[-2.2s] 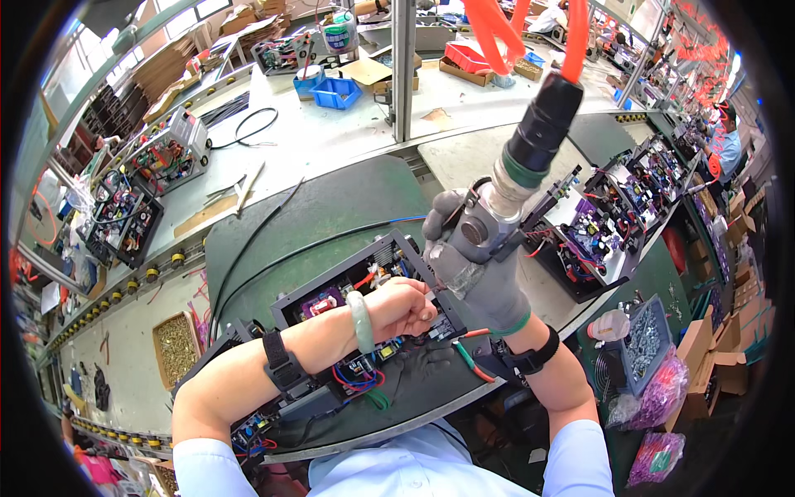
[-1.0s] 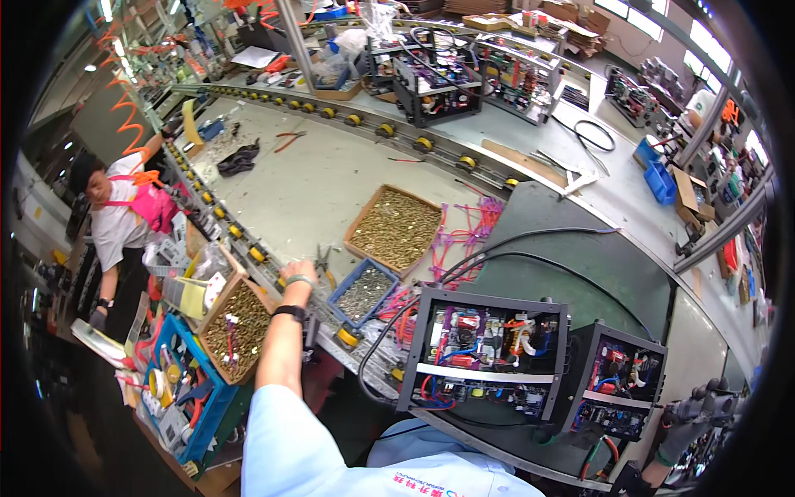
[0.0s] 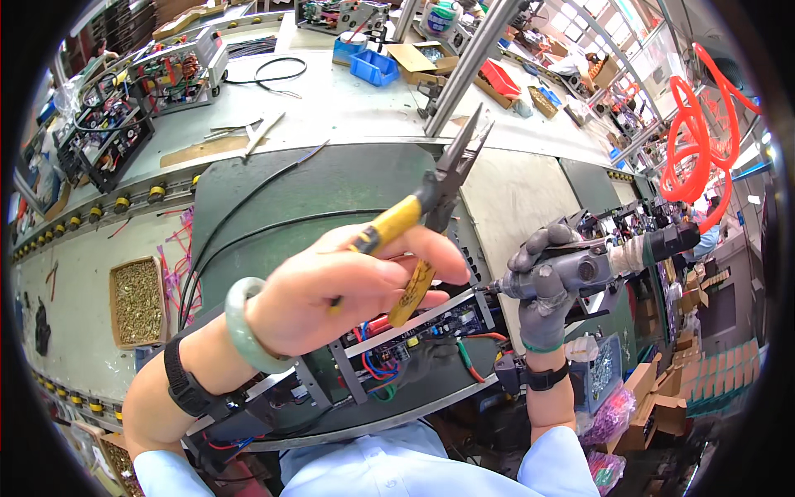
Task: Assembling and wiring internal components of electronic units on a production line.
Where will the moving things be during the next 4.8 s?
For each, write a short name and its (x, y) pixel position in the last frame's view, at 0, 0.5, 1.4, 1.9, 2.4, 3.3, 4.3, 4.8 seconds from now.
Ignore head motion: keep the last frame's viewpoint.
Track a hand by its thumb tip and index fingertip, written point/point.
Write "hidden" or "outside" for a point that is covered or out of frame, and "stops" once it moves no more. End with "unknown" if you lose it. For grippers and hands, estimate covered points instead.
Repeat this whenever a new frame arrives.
pneumatic screwdriver: (594, 267) (594, 277) (580, 268) (574, 263) (579, 261) (583, 260) (639, 276) (515, 358)
yellow-handled long-nose pliers: (429, 205) (427, 288) (455, 309) (452, 307) (445, 307) (444, 303) (386, 261) (427, 271)
open black electronic unit: (404, 329) (404, 329) (404, 329) (404, 329) (404, 329) (404, 329) (404, 329) (390, 307)
left hand: (393, 281)/(449, 274) (395, 298)/(396, 284) (414, 290)/(412, 283) (413, 290)/(414, 281) (417, 294)/(417, 280) (415, 295)/(418, 282) (377, 265)/(374, 250) (433, 303)/(420, 291)
right hand: (539, 274)/(555, 228) (553, 287)/(571, 234) (570, 285)/(580, 235) (565, 292)/(564, 228) (560, 285)/(561, 228) (574, 293)/(571, 225) (618, 283)/(613, 230) (475, 360)/(490, 343)

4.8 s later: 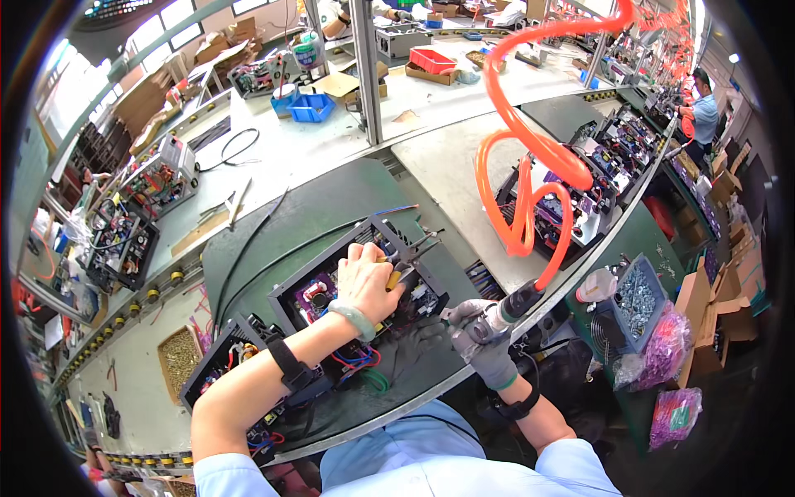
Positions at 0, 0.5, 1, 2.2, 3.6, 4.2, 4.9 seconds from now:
pneumatic screwdriver: (494, 319) (481, 337) (502, 331) (529, 202) (532, 209) (565, 218) (562, 233)
yellow-handled long-nose pliers: (404, 263) (392, 258) (352, 259) (374, 240) (427, 284) (412, 280) (420, 285)
open black electronic unit: (354, 304) (349, 304) (393, 306) stops
left hand: (399, 289)/(383, 282) (393, 284)/(378, 279) (343, 277)/(341, 267) (371, 283)/(371, 277) (405, 296)/(401, 288) (400, 294)/(395, 285) (407, 297)/(405, 285)
right hand: (451, 332)/(459, 311) (448, 348)/(452, 322) (459, 340)/(468, 311) (522, 187)/(545, 148) (519, 229)/(525, 172) (528, 237)/(535, 191) (499, 258)/(511, 209)

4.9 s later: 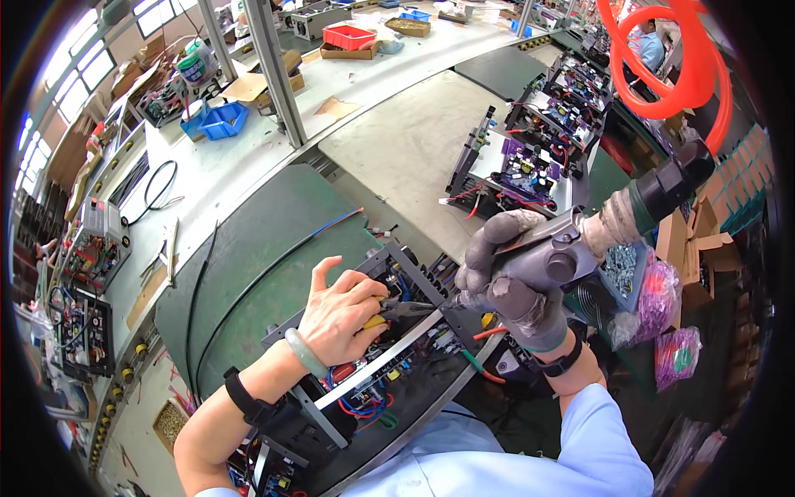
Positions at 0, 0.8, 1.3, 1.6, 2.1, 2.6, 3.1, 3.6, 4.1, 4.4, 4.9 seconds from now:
pneumatic screwdriver: (565, 252) (533, 253) (615, 247) (508, 315) (397, 263) (472, 279) (503, 283) (571, 251) (555, 280) (557, 289) (557, 289)
yellow-handled long-nose pliers: (390, 312) (390, 309) (307, 289) (287, 274) (249, 317) (173, 401) outside (423, 430) (411, 365) stops
open black electronic unit: (370, 348) (370, 348) (370, 348) (373, 337) (314, 344) stops
left hand: (380, 330)/(373, 317) (380, 329)/(372, 317) (304, 319)/(292, 312) (302, 300)/(282, 294) (265, 334)/(247, 341) (188, 421)/(190, 422) outside (429, 429)/(417, 425) (457, 389)/(437, 368) (441, 437)/(433, 430) (404, 434)/(396, 425)
right hand: (489, 297)/(493, 227) (467, 297)/(467, 237) (582, 310)/(543, 231) (484, 360)/(482, 333) (383, 317)/(380, 293) (429, 317)/(430, 286) (474, 302)/(459, 290) (535, 270)/(546, 250) (540, 292)/(551, 270) (476, 361)/(482, 334) (394, 276)/(361, 255)

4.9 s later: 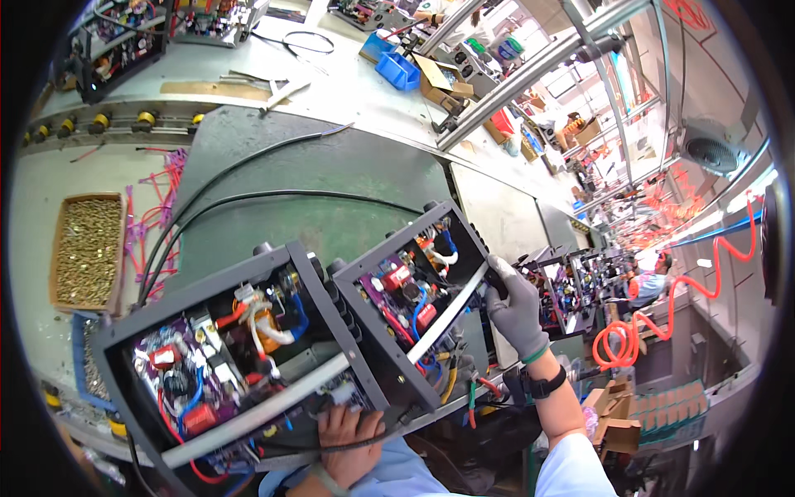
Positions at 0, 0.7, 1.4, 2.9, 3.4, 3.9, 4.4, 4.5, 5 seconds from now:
yellow-handled long-nose pliers: (448, 365) (448, 365) (448, 365) (448, 365) (448, 365) (448, 365) (448, 365) (448, 365) (445, 344)
red and green handled cutters: (479, 393) (479, 393) (479, 393) (479, 393) (479, 393) (473, 395) (471, 400) (476, 392) (470, 345)
left hand: (378, 431)/(376, 418) (380, 429)/(376, 416) (380, 431)/(376, 417) (381, 438)/(381, 424) (379, 433)/(376, 423) (366, 421)/(368, 413) (413, 449)/(423, 442) (426, 454)/(434, 446) (427, 381)/(436, 351)
right hand: (493, 288)/(493, 257) (518, 297)/(516, 272) (520, 302)/(522, 276) (516, 297)/(517, 274) (515, 344)/(525, 320) (460, 391)/(482, 365) (468, 388)/(476, 373) (485, 373)/(487, 360) (468, 335)/(481, 309)

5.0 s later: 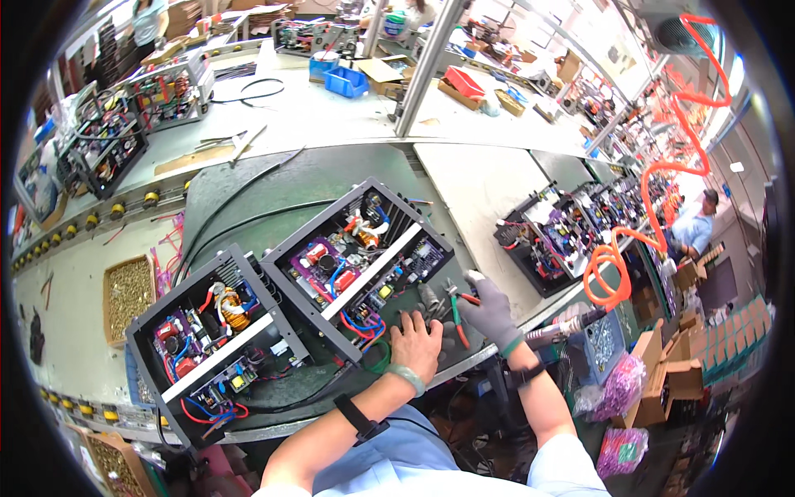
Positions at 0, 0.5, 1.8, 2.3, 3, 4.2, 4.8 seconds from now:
yellow-handled long-nose pliers: (429, 313) (466, 334) hidden (349, 205) (351, 206) (389, 224) (388, 217)
red and green handled cutters: (460, 311) (451, 297) hidden hidden hidden hidden hidden
left hand: (428, 354)/(428, 323) (469, 356)/(459, 334) (341, 234)/(341, 224) (381, 245)/(382, 236) (383, 245)/(386, 235) (379, 255)/(377, 239) (380, 249)/(386, 238)
right hand: (460, 301)/(467, 273) (481, 325)/(489, 284) (478, 277)/(485, 250) (479, 249)/(482, 224) (470, 240)/(467, 233) (455, 244)/(446, 237) (460, 246)/(452, 238)

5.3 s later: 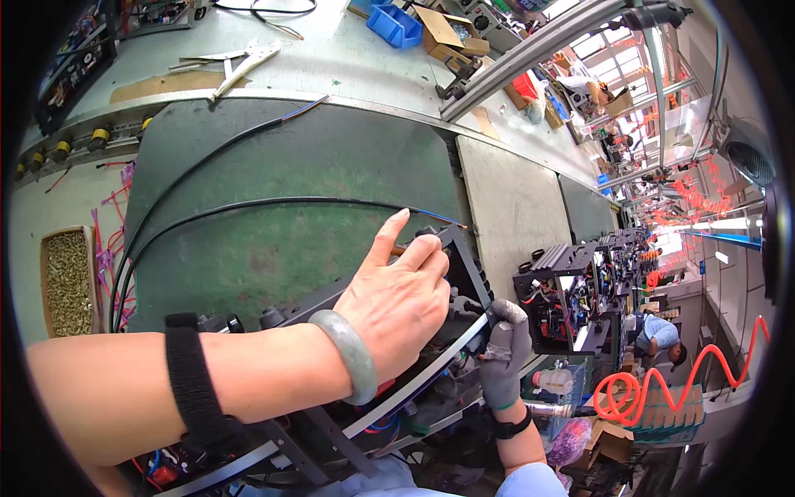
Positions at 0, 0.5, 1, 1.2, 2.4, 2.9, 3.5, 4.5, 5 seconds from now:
yellow-handled long-nose pliers: (455, 302) hidden hidden hidden (453, 243) (458, 253) (434, 278) (437, 258) (438, 247)
left hand: (418, 314)/(427, 292) (442, 306)/(445, 304) (464, 288)/(469, 283) (451, 303)/(452, 301) (457, 311)/(464, 306) (448, 322)/(452, 316) (441, 328)/(445, 326) (449, 317)/(449, 305) (441, 326)/(435, 318)
right hand: (502, 323)/(496, 305) (521, 331)/(513, 316) (510, 334)/(517, 316) (523, 333)/(520, 316) (519, 335)/(513, 320) (512, 338)/(517, 325) (516, 340)/(509, 329) (525, 329)/(515, 315) (522, 331)/(514, 319)

